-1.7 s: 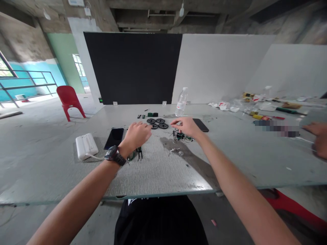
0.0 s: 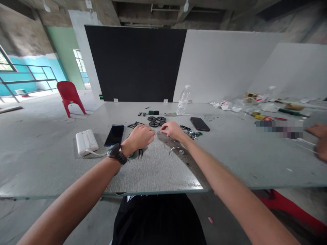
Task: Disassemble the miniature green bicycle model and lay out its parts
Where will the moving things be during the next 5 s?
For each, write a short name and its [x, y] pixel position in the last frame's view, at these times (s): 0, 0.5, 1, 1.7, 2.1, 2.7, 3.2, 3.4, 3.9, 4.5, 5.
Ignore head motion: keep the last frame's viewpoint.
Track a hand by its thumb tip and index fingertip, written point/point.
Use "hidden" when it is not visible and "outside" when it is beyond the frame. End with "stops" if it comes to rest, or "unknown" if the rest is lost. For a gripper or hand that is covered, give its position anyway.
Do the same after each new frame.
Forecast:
right hand: [161, 131]/[161, 132] [164, 129]/[162, 131] [164, 133]/[162, 135] [163, 132]/[160, 132] [166, 127]/[164, 128] [178, 126]/[179, 127] [185, 129]/[186, 130] [184, 131]/[185, 131] [183, 130]/[185, 131] [178, 132]/[181, 132] [179, 134]/[182, 132]

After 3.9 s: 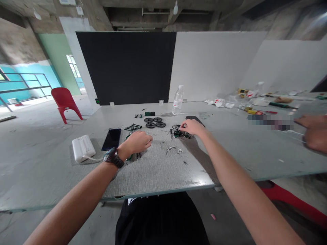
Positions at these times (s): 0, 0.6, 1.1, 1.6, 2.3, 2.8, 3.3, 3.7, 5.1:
tiny metal pin: hidden hidden [175, 137] [173, 138] [165, 130] [162, 133] stops
right hand: [179, 129]/[181, 129] [174, 131]/[177, 131] [175, 133]/[178, 131] [174, 140]/[175, 138] [166, 130]/[165, 130] [164, 133]/[162, 134] stops

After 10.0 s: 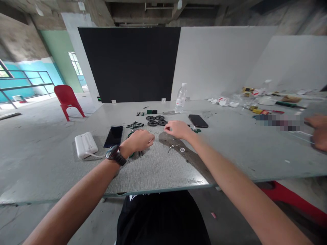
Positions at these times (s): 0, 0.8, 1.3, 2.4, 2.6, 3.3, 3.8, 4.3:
right hand: [166, 130]/[166, 132] [165, 131]/[162, 132] [165, 131]/[162, 132] [180, 118]/[178, 123] [180, 130]/[182, 130] [175, 126]/[172, 122] [173, 125]/[171, 127] [173, 125]/[173, 127]

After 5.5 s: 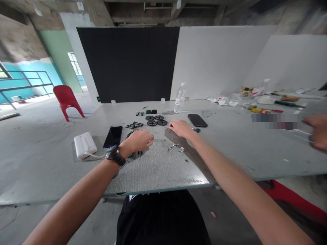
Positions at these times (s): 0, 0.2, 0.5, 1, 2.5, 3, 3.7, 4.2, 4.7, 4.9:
tiny metal screw: [169, 127] [166, 126] [163, 128] [163, 130] [162, 130] [162, 130] [162, 130] [161, 130] hidden hidden
right hand: [171, 127]/[171, 129] [168, 125]/[168, 128] [165, 127]/[164, 129] [166, 129]/[164, 132] [165, 130]/[161, 130] [164, 130]/[162, 131] [164, 130]/[162, 131] [164, 130]/[162, 131] [178, 123]/[175, 123] [174, 126]/[173, 126]

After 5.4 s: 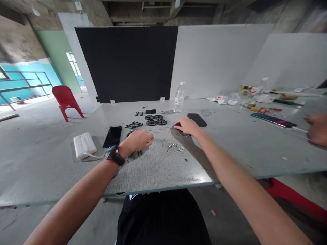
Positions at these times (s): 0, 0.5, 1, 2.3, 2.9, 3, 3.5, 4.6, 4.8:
right hand: [175, 126]/[174, 127] [179, 125]/[178, 124] [186, 130]/[186, 129] [177, 123]/[176, 123] [176, 123]/[177, 125] [176, 123]/[177, 125] [176, 122]/[176, 124] [169, 126]/[168, 128] [168, 126]/[169, 128]

